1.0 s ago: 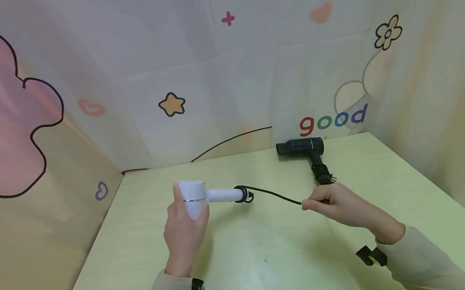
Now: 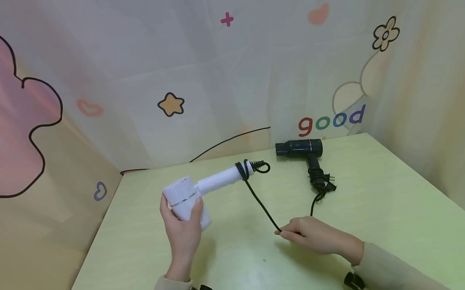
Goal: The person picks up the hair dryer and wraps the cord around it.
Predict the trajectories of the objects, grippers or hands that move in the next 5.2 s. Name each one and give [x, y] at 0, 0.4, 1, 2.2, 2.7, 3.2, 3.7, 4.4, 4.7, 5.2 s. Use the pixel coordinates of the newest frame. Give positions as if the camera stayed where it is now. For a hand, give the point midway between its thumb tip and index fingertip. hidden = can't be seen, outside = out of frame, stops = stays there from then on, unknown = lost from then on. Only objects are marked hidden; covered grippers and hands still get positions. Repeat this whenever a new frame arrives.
white hair dryer with black cord: [199, 188] [188, 186] [186, 186] [176, 185] [183, 192] [204, 225] [215, 238] [207, 228] [201, 221] [190, 204]
left hand: [187, 191] [181, 192] [178, 194] [169, 193] [174, 196] [189, 215] [198, 222] [192, 216] [187, 212] [176, 202]
right hand: [278, 230] [289, 214] [298, 188] [287, 194] [279, 194] [281, 186] [280, 174] [277, 169] [272, 178] [269, 210]

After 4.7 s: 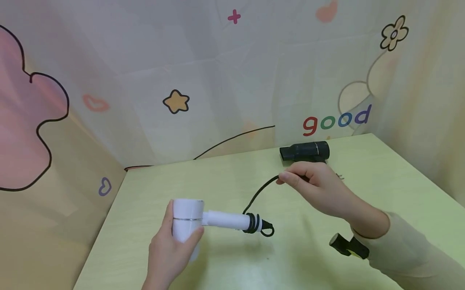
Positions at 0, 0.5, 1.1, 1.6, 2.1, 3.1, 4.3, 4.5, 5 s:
white hair dryer with black cord: [207, 218] [196, 201] [191, 190] [184, 186] [189, 188] [209, 204] [221, 222] [220, 221] [215, 216]
left hand: [192, 209] [181, 199] [176, 192] [172, 190] [178, 192] [194, 200] [206, 208] [205, 208] [199, 205]
right hand: [279, 178] [276, 209] [272, 239] [259, 235] [258, 220] [270, 197] [275, 185] [275, 186] [273, 194]

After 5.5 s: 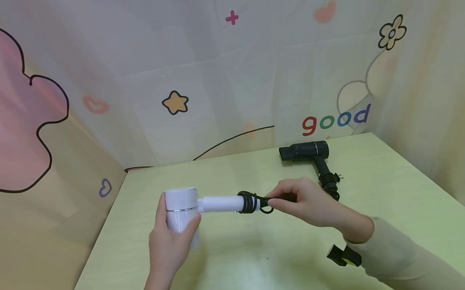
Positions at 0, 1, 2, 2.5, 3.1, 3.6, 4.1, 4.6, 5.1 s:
white hair dryer with black cord: [203, 205] [195, 194] [200, 195] [206, 200] [215, 209] [219, 215] [224, 224] [223, 223] [219, 219]
left hand: [187, 200] [176, 195] [184, 196] [190, 198] [199, 201] [204, 205] [210, 210] [208, 209] [203, 206]
right hand: [268, 200] [257, 228] [250, 224] [257, 215] [271, 204] [275, 193] [276, 191] [276, 191] [275, 201]

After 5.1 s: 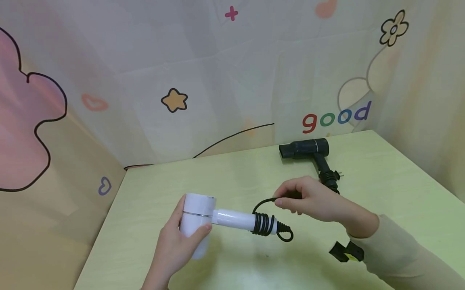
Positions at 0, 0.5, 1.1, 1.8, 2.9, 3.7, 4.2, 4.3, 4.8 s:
white hair dryer with black cord: [219, 217] [218, 213] [214, 207] [210, 201] [222, 217] [233, 221] [243, 214] [244, 214] hidden
left hand: [203, 204] [202, 201] [198, 197] [195, 195] [211, 204] [222, 200] [234, 194] [237, 193] unknown
right hand: [275, 199] [270, 210] [258, 223] [245, 225] [257, 225] [254, 217] [260, 225] [262, 226] unknown

